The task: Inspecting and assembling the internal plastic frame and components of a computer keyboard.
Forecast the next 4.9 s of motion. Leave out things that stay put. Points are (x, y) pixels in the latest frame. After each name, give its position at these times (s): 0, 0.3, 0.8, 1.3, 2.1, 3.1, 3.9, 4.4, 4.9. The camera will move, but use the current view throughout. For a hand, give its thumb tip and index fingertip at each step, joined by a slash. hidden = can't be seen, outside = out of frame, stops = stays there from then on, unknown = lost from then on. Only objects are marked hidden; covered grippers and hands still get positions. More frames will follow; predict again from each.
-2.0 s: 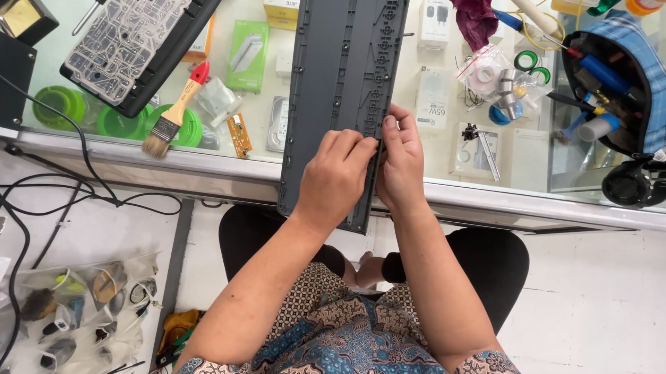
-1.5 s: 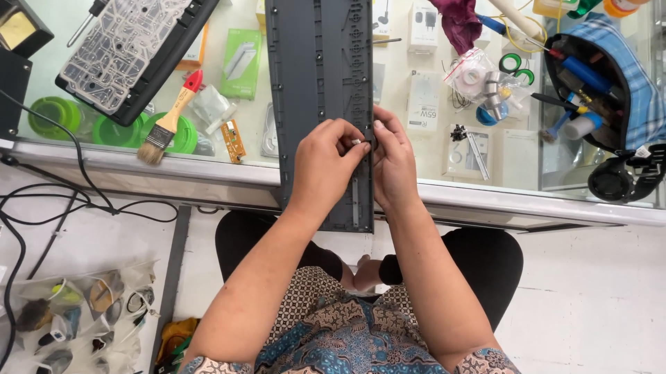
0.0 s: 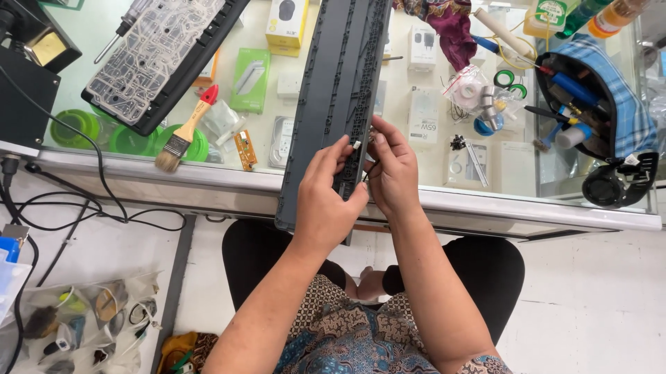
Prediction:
dark grey keyboard bottom case: (338, 93) (334, 89) (326, 92) (314, 92) (313, 95) (317, 96) (354, 90) (357, 92) (365, 94)
black keyboard cable: hidden hidden hidden hidden hidden hidden (355, 203) (362, 224) (372, 226)
left hand: (362, 185)/(345, 137) (360, 178)/(344, 139) (362, 182)/(351, 154) (360, 182)/(348, 148) (356, 185)/(342, 154) (351, 190)/(337, 157) (321, 180)/(321, 149) (348, 216)/(344, 184) (353, 232)/(351, 209)
right hand: (377, 137)/(372, 121) (363, 149)/(362, 136) (376, 143)/(374, 137) (370, 143)/(369, 137) (374, 141)/(373, 134) (373, 147)/(373, 138) (369, 159)/(368, 148) (363, 170)/(360, 158) (376, 192)/(379, 187)

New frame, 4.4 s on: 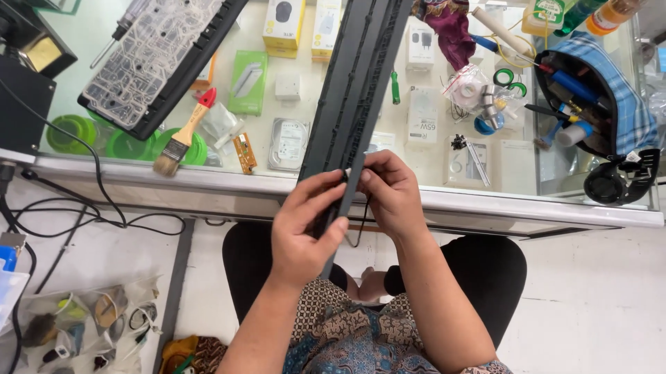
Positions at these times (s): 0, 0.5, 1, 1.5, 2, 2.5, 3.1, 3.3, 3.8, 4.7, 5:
dark grey keyboard bottom case: (354, 93) (362, 96) (359, 99) (357, 104) (358, 100) (346, 89) (375, 104) (341, 120) (205, 120) (158, 158) (210, 146)
black keyboard cable: (362, 226) (372, 229) (367, 230) (362, 231) hidden hidden hidden hidden hidden hidden (356, 182)
left hand: (347, 220)/(343, 187) (352, 235)/(350, 212) (334, 238)/(333, 214) (336, 237)/(335, 209) (340, 236)/(337, 209) (340, 220)/(349, 201) (346, 264)/(351, 236) (312, 239)/(305, 205) (163, 203)/(157, 158) (157, 244)/(160, 214) (193, 234)/(202, 207)
right hand: (361, 173)/(359, 160) (375, 194)/(378, 189) (377, 188)/(383, 182) (368, 184)/(376, 177) (377, 189)/(379, 179) (379, 202)/(382, 173) (411, 183)/(402, 177) (395, 185)/(384, 184) (311, 268)/(307, 269) (262, 221)/(278, 250) (362, 240)/(361, 280)

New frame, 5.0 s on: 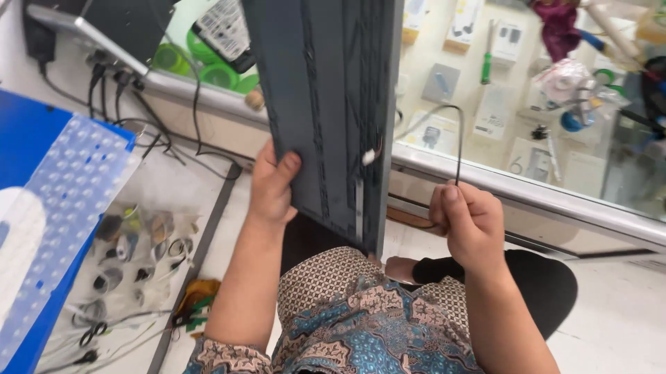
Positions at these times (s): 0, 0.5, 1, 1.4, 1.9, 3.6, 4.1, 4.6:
dark grey keyboard bottom case: (328, 73) (455, 55) outside outside (542, 151) outside outside outside
black keyboard cable: (458, 130) (545, 143) (409, 217) (522, 219) (420, 106) (604, 76) outside hidden
left hand: (294, 149)/(302, 130) (412, 171)/(428, 171) (433, 93)/(427, 98) (393, 129)/(390, 120) (429, 215)/(423, 223) (545, 249)/(533, 256) unknown
right hand: (449, 185)/(437, 226) (510, 145)/(494, 148) (419, 259)/(412, 258) (562, 276)/(532, 267) (439, 38)/(438, 41) (656, 287)/(654, 265) outside outside

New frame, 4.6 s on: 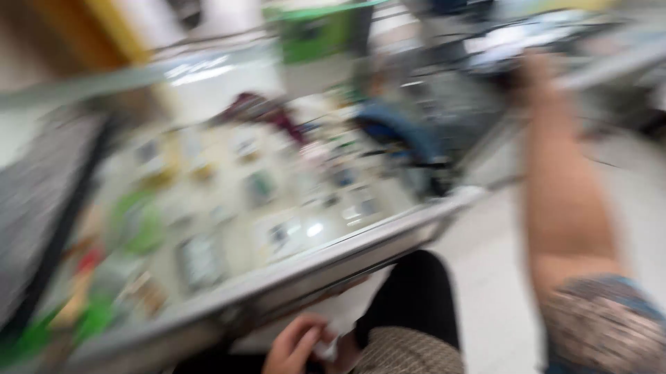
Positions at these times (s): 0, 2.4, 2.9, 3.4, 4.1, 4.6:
dark grey keyboard bottom case: (526, 44) hidden hidden hidden (420, 73) (420, 73)
small orange circuit board: (148, 293) (148, 293) (148, 293) (148, 293) (121, 313) (303, 226)

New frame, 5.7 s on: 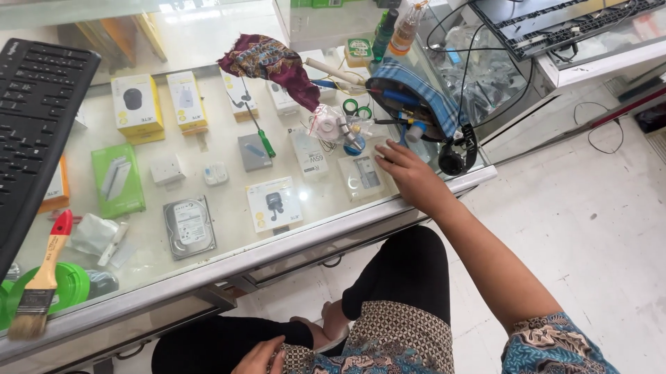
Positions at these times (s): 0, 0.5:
clear plastic bag of small parts: (335, 127) (323, 118)
right hand: (400, 169)/(376, 158) (304, 168)/(286, 147)

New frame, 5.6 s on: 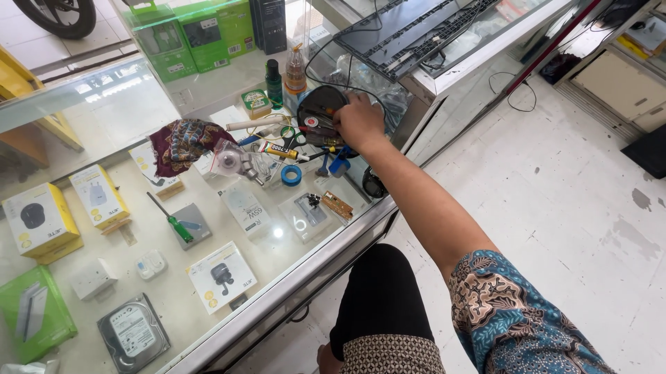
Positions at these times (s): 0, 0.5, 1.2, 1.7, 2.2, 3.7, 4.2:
black keyboard top with keys: hidden hidden outside outside outside (60, 311) (145, 264)
blue plaid tool pouch: (328, 116) (330, 131) stops
green-handled screwdriver: (176, 223) (176, 223) (176, 223) (176, 223) (176, 223) (203, 209) (238, 200)
small metal tweezers: hidden (322, 110) (208, 364) hidden hidden hidden (244, 366)
right hand: (337, 125)/(336, 122) (338, 112)/(339, 116) (228, 355)/(222, 359) (227, 306)/(222, 309) (229, 312)/(222, 312) (215, 228)/(206, 225) (212, 275)/(205, 263)

